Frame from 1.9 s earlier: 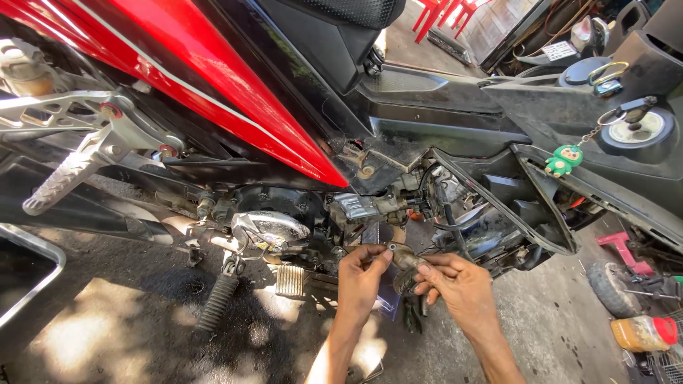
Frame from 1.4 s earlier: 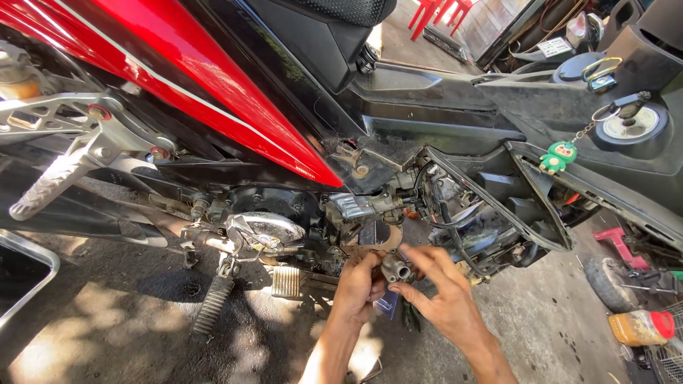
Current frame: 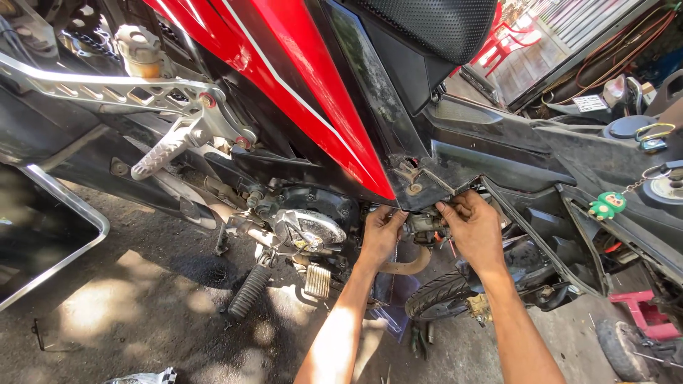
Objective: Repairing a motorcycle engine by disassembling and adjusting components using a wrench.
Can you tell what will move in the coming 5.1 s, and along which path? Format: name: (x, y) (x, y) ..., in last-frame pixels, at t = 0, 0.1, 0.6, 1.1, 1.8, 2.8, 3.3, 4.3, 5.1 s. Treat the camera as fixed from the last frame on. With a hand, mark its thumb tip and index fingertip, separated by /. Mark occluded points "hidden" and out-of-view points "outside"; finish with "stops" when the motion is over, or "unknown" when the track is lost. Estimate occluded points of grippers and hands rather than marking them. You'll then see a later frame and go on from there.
small grey metal engine part: (432, 217) (432, 216) (430, 216) (431, 214) (419, 221) stops
left hand: (405, 208)/(406, 215) (406, 208)/(406, 215) (406, 210)/(402, 202) (397, 206)/(400, 213) (395, 206)/(400, 209) (397, 207)/(392, 199) (373, 366)/(379, 376) (392, 205)/(393, 204) (387, 202)/(392, 212)
right hand: (444, 204)/(449, 201) (441, 206)/(447, 203) (438, 209)/(442, 205) (448, 209)/(449, 200) (435, 205)/(435, 197) (413, 220)/(446, 200) (418, 217)/(445, 199) (413, 219)/(443, 199) (408, 216)/(439, 199)

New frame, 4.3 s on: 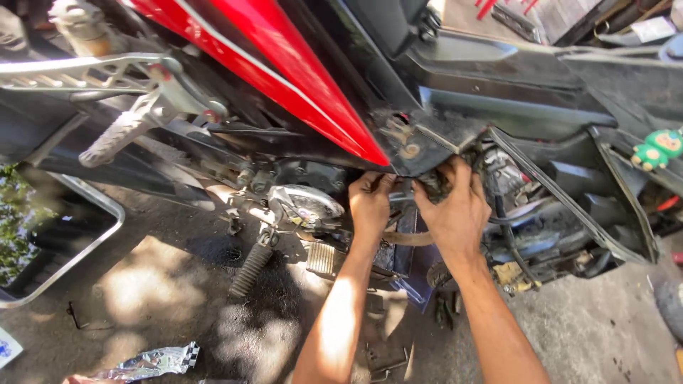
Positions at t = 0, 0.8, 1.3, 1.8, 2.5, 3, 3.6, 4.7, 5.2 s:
left hand: (395, 173)/(397, 172) (391, 170)/(397, 180) (399, 168)/(404, 161) (410, 161)/(408, 154) (399, 164)/(406, 157) (405, 173)/(406, 165) (402, 174)/(401, 157) (400, 164)/(404, 148) (401, 173)/(400, 159)
right hand: (416, 187)/(448, 162) (410, 183)/(444, 161) (413, 185)/(443, 161) (419, 180)/(451, 158) (411, 180)/(442, 157) (410, 185)/(441, 165) (415, 184)/(446, 161) (363, 338)/(363, 338) (441, 193)/(451, 189)

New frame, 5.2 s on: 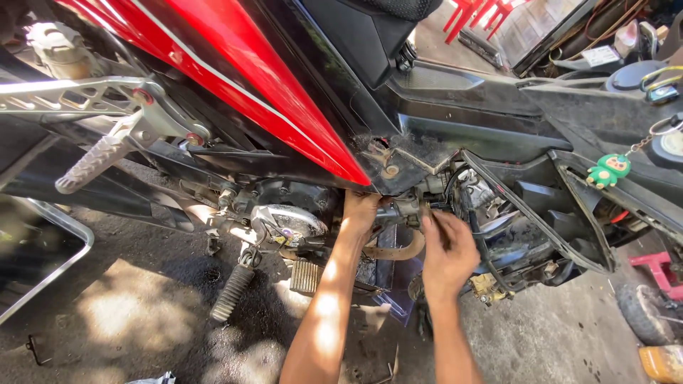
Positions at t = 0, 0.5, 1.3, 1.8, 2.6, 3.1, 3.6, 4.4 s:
right hand: (425, 217)/(434, 212) (412, 194)/(413, 192) (402, 198)/(408, 193) stops

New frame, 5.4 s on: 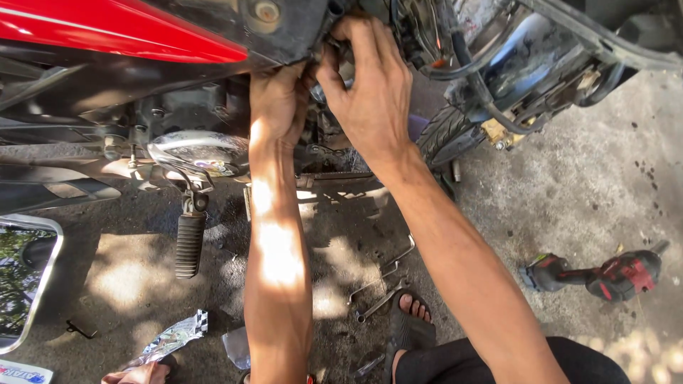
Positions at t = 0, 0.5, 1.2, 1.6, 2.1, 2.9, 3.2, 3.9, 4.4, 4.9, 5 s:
small grey metal engine part: (341, 59) (341, 58) (340, 56) (341, 62) (333, 67) (337, 67) (336, 64) (337, 67) (335, 65) (335, 71) (339, 64)
left hand: (309, 57)/(298, 36) (308, 54)/(287, 33) (303, 47)/(304, 31) (302, 56)/(296, 32) (302, 56)/(293, 29) (302, 52)/(281, 17) (302, 53)/(288, 27) (304, 58)/(288, 28) (302, 55)/(289, 25) (305, 50)/(291, 19) (305, 55)/(295, 27)
right hand: (326, 51)/(339, 41) (326, 51)/(346, 39) (323, 39)/(328, 18) (311, 59)/(327, 36) (317, 55)/(321, 40) (313, 51)/(320, 32) (314, 57)/(325, 41) stops

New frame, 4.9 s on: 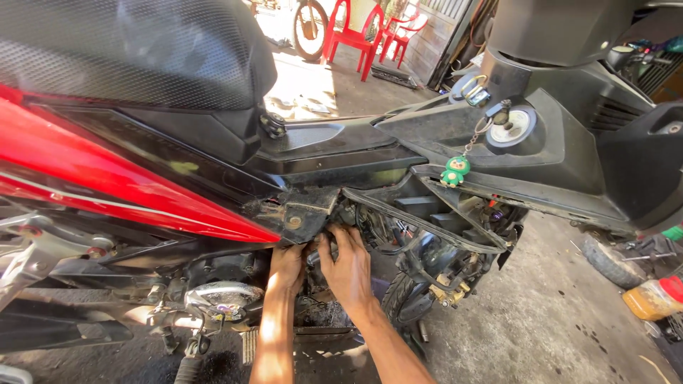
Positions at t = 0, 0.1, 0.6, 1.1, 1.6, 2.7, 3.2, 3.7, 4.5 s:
small grey metal engine part: (332, 245) (334, 242) (332, 242) (332, 246) (336, 243) (344, 243) (348, 238) (332, 245) (335, 240)
right hand: (325, 236)/(326, 228) (321, 236)/(327, 228) (321, 239)/(328, 227) (323, 238)/(328, 234) (319, 241)/(325, 232) (330, 238)/(337, 230) (329, 233)/(340, 225) (322, 240)/(329, 230) (323, 234)/(326, 227)

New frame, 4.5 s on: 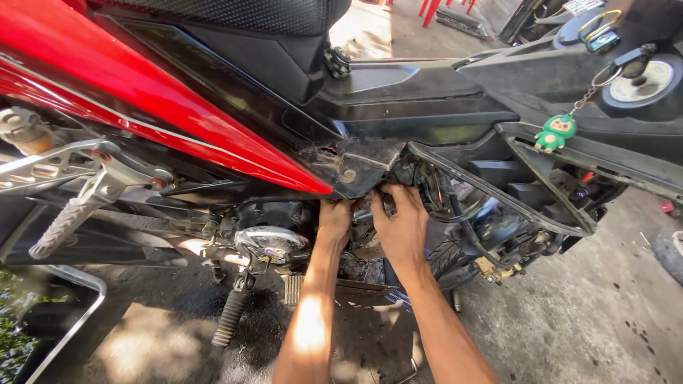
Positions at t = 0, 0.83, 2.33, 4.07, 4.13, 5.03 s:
small grey metal engine part: (387, 202) (391, 202) (386, 188) (385, 181) (384, 184) (381, 187)
small silver combination wrench: hidden hidden hidden (361, 329) (371, 347) (332, 266)

